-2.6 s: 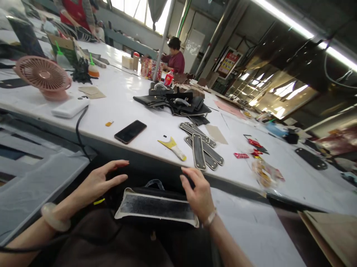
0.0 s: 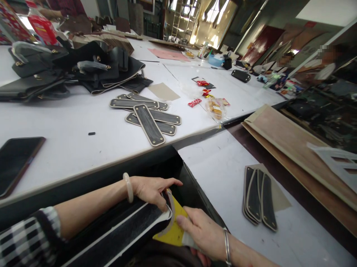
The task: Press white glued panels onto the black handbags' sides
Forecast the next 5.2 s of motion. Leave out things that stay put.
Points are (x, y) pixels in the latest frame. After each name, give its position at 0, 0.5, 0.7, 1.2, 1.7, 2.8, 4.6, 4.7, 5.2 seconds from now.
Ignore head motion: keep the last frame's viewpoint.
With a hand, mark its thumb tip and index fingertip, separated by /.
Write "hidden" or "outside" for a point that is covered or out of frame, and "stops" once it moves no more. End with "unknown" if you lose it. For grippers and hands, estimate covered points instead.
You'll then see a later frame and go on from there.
black handbag: (120, 239) (120, 240) (121, 239) (123, 235) (119, 238) (107, 257) (115, 250) (117, 249) (119, 246)
yellow notched scraper tool: (178, 228) (176, 227) (176, 226) (171, 225) (163, 222) (192, 233) (160, 182) (178, 185) (171, 185)
left hand: (164, 215)/(183, 186) (165, 213)/(183, 184) (165, 212)/(182, 182) (165, 210)/(183, 177) (160, 203)/(179, 170) (160, 197)/(166, 190) (155, 195)/(162, 197) (154, 194)/(160, 194) (154, 195)/(145, 165)
right hand: (177, 214)/(180, 228) (175, 212)/(176, 226) (173, 214)/(175, 227) (170, 212)/(170, 227) (164, 208)/(165, 224) (184, 211)/(175, 204) (157, 180)/(160, 187) (168, 176)/(175, 191) (165, 168)/(174, 175)

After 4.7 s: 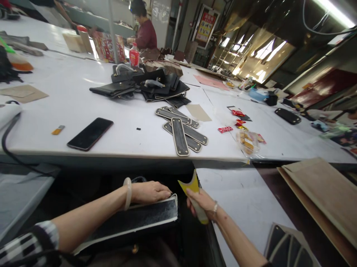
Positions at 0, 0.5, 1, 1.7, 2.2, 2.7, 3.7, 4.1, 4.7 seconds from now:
black handbag: (131, 224) (134, 222) (137, 221) (133, 223) (129, 222) (130, 226) (110, 231) (115, 229) (113, 238)
yellow notched scraper tool: (194, 196) (188, 193) (184, 196) (181, 205) (186, 192) (162, 191) (100, 203) (105, 203) (114, 209)
left hand: (171, 195)/(174, 198) (170, 195)/(169, 167) (172, 194)/(175, 194) (171, 196)/(169, 200) (99, 183)/(113, 184) (79, 224)/(99, 206) (71, 225)/(80, 205) (77, 225)/(84, 206) (60, 219)/(90, 206)
right hand: (184, 186)/(185, 203) (184, 178)/(189, 188) (174, 183)/(182, 187) (172, 188)/(179, 195) (183, 179)/(187, 193) (154, 180)/(162, 186) (73, 206)/(97, 195) (78, 207)/(101, 196) (94, 203)/(115, 200)

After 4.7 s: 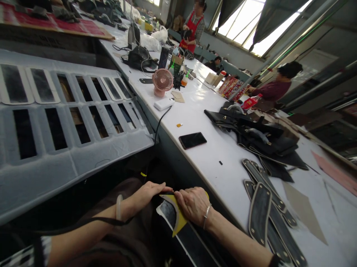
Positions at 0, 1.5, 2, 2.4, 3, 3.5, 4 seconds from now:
black handbag: (181, 239) hidden hidden (198, 239) (197, 246) (201, 249) (183, 232)
yellow notched scraper tool: (182, 211) (147, 230) (152, 221) (154, 221) (161, 224) (169, 225) (215, 252)
right hand: (177, 192)/(182, 203) (158, 215)/(136, 217) (163, 211)/(141, 207) (164, 210)/(142, 207) (169, 211)/(143, 214) (173, 211)/(145, 221) (210, 230)/(188, 230)

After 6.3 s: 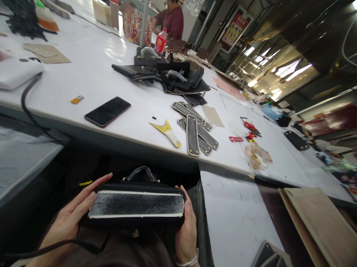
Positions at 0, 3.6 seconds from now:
black handbag: (137, 206) (144, 223)
right hand: (190, 199)/(183, 186) (294, 246)/(277, 232)

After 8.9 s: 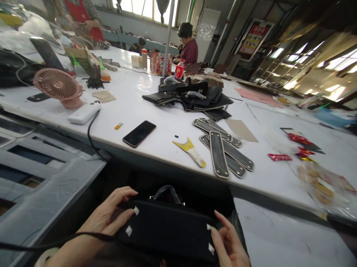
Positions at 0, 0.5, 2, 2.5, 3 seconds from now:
black handbag: (169, 236) (165, 245) (173, 248) (167, 246) (176, 244)
black oblong panel with metal studs: (170, 230) (166, 235) (177, 235) (169, 235) (178, 233)
left hand: (130, 210)/(134, 197) (129, 233)/(151, 232) (131, 216)/(138, 204) (129, 207)/(139, 203) (129, 207)/(139, 202)
right hand: (213, 227)/(215, 213) (199, 235)/(187, 220) (212, 212)/(204, 199) unknown

